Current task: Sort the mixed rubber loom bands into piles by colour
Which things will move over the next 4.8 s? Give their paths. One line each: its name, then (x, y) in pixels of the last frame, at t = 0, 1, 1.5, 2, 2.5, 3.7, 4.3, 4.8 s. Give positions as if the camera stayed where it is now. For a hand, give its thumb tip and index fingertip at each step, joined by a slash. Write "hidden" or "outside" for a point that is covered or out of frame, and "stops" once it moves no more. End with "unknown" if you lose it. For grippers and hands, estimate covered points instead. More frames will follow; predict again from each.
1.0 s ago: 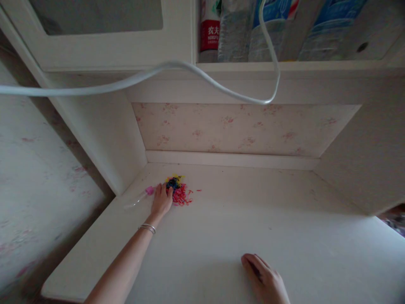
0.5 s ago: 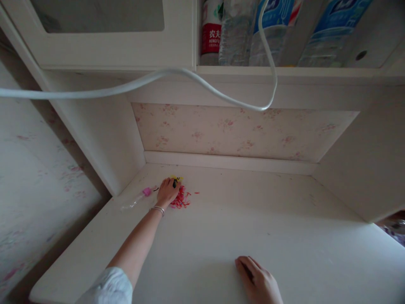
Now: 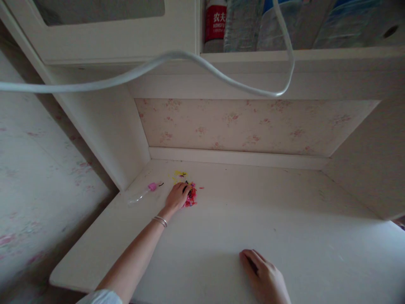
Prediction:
pile of mixed loom bands: (190, 194) (194, 205) (194, 205) (194, 205) (194, 205) (194, 205) (194, 205) (196, 217)
clear bottle with pink cap: (144, 193) (144, 193) (144, 193) (144, 193) (139, 200) (260, 200) (253, 198) (251, 199)
left hand: (190, 188)/(191, 188) (172, 184)/(170, 180) (188, 177)/(187, 176) (196, 201)/(200, 199) (199, 209)/(202, 202) (176, 178)/(173, 173) (201, 175)/(201, 172) (212, 195)/(215, 195)
right hand: (243, 256)/(240, 259) (243, 255)/(239, 259) (237, 249)/(235, 255) (146, 200)/(142, 188) (145, 203)/(145, 194) (256, 201)/(264, 187) (245, 203)/(249, 194) unknown

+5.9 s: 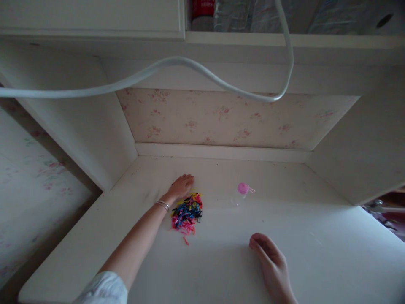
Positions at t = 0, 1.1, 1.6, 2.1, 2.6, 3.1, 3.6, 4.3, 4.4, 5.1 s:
pile of mixed loom bands: (187, 213) (190, 213) (194, 210) (194, 210) (205, 210) (204, 197) stops
pale pink loom band: hidden hidden hidden hidden hidden hidden hidden hidden (207, 213) (225, 226)
left hand: (193, 182)/(194, 180) (193, 191)/(198, 193) (157, 204)/(161, 201) (187, 217)/(187, 204) (210, 224)/(204, 198) (206, 204)/(206, 187) (190, 214)/(193, 205) (187, 218)/(190, 217) (187, 218)/(190, 217) (190, 220)/(193, 221)
right hand: (252, 243)/(253, 240) (191, 255)/(187, 235) (164, 231)/(162, 226) (200, 222)/(195, 214) (211, 231)/(212, 213) (214, 209)/(209, 197) (223, 220)/(219, 217) (209, 217)/(205, 219) (211, 215)/(205, 216) (230, 234)/(225, 232)

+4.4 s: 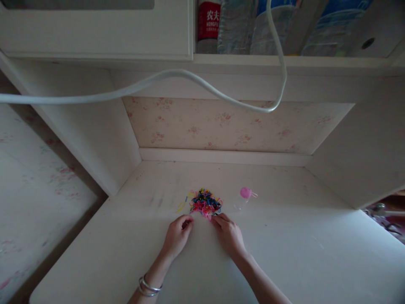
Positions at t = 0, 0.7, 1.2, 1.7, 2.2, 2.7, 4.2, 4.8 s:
pale pink loom band: (211, 217) (229, 230) (234, 232) hidden hidden hidden (235, 234) (235, 234)
bright pink loom band: hidden hidden hidden hidden (209, 218) (223, 232) stops
black loom band: hidden (219, 215) (219, 215) (219, 215) (219, 215) (219, 215) (213, 235) (214, 233)
left hand: (192, 222)/(195, 221) (195, 224)/(197, 225) (195, 223)/(197, 225) (195, 224)/(198, 224) (195, 224)/(198, 224) (196, 224)/(198, 225) (211, 234)/(214, 238) (212, 227)/(215, 229)
right hand: (215, 219)/(210, 220) (234, 238)/(229, 235) (238, 237)/(234, 235) (219, 229)/(216, 227) (214, 221)/(211, 226) (225, 236)/(223, 238) (241, 233)/(237, 235) (241, 233)/(237, 236)

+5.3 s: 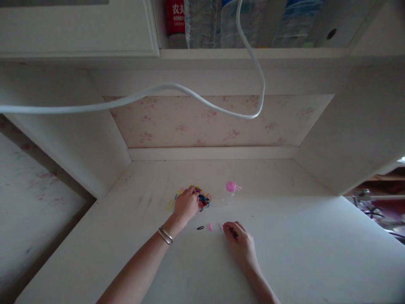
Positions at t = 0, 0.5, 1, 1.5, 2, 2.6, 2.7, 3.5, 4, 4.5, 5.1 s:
black loom band: hidden hidden hidden hidden hidden hidden (199, 191) (203, 225) (203, 229) stops
left hand: (199, 198)/(200, 197) (197, 193)/(199, 194) (195, 191)/(200, 188) (197, 190)/(199, 186) (197, 190)/(198, 188) (198, 188)/(199, 190) (200, 189)/(198, 190) (200, 228)/(201, 219) (180, 219)/(183, 223) stops
right hand: (226, 225)/(223, 228) (226, 225)/(223, 228) (226, 225)/(223, 227) (226, 225)/(223, 227) (226, 225)/(223, 227) (226, 225)/(223, 227) (226, 225)/(223, 228) (225, 226)/(222, 228) (215, 210)/(211, 203) (211, 201)/(211, 204) (204, 215)/(201, 216)

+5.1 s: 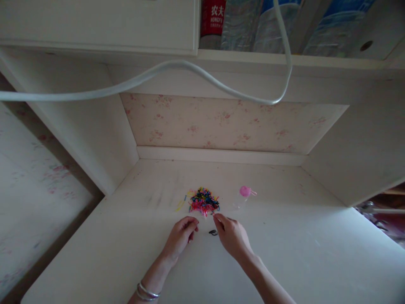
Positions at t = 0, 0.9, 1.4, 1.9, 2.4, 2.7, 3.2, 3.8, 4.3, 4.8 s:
orange loom band: (198, 222) (201, 232) stops
pale pink loom band: (214, 215) (235, 230) stops
yellow loom band: (179, 207) (179, 207) (180, 206) (182, 211) (194, 231) stops
blue loom band: hidden hidden hidden hidden hidden hidden hidden (219, 206) (212, 211) (175, 225)
left hand: (198, 221)/(199, 226) (187, 214)/(188, 217) (177, 213)/(178, 210) (178, 213)/(180, 213) (193, 232)/(195, 235) (192, 233)/(192, 237) (191, 229)/(193, 230) (186, 224)/(189, 225) (181, 221)/(184, 222) (165, 221)/(168, 222)
right hand: (217, 218)/(214, 220) (240, 232)/(236, 234) (252, 239)/(248, 239) (253, 241)/(250, 241) (253, 244)/(250, 243) (252, 244)/(249, 244) (228, 223)/(224, 220) (222, 208)/(220, 209) (215, 217)/(211, 216) (178, 229)/(178, 233)

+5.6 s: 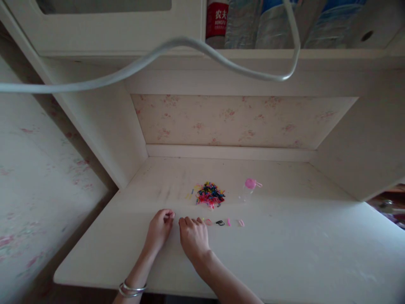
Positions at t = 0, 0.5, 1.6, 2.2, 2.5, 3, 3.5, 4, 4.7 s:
left hand: (173, 213)/(174, 214) (194, 221)/(195, 222) (202, 222)/(203, 222) (195, 222)/(197, 222) (205, 229)/(208, 224) (213, 236)/(214, 225) (212, 244)/(215, 233) stops
right hand: (184, 225)/(182, 228) (227, 246)/(221, 246) (244, 255)/(237, 253) (241, 255)/(235, 252) (240, 254)/(234, 252) (241, 251)/(234, 251) (244, 233)/(238, 225) (239, 235)/(231, 224) (243, 231)/(238, 223)

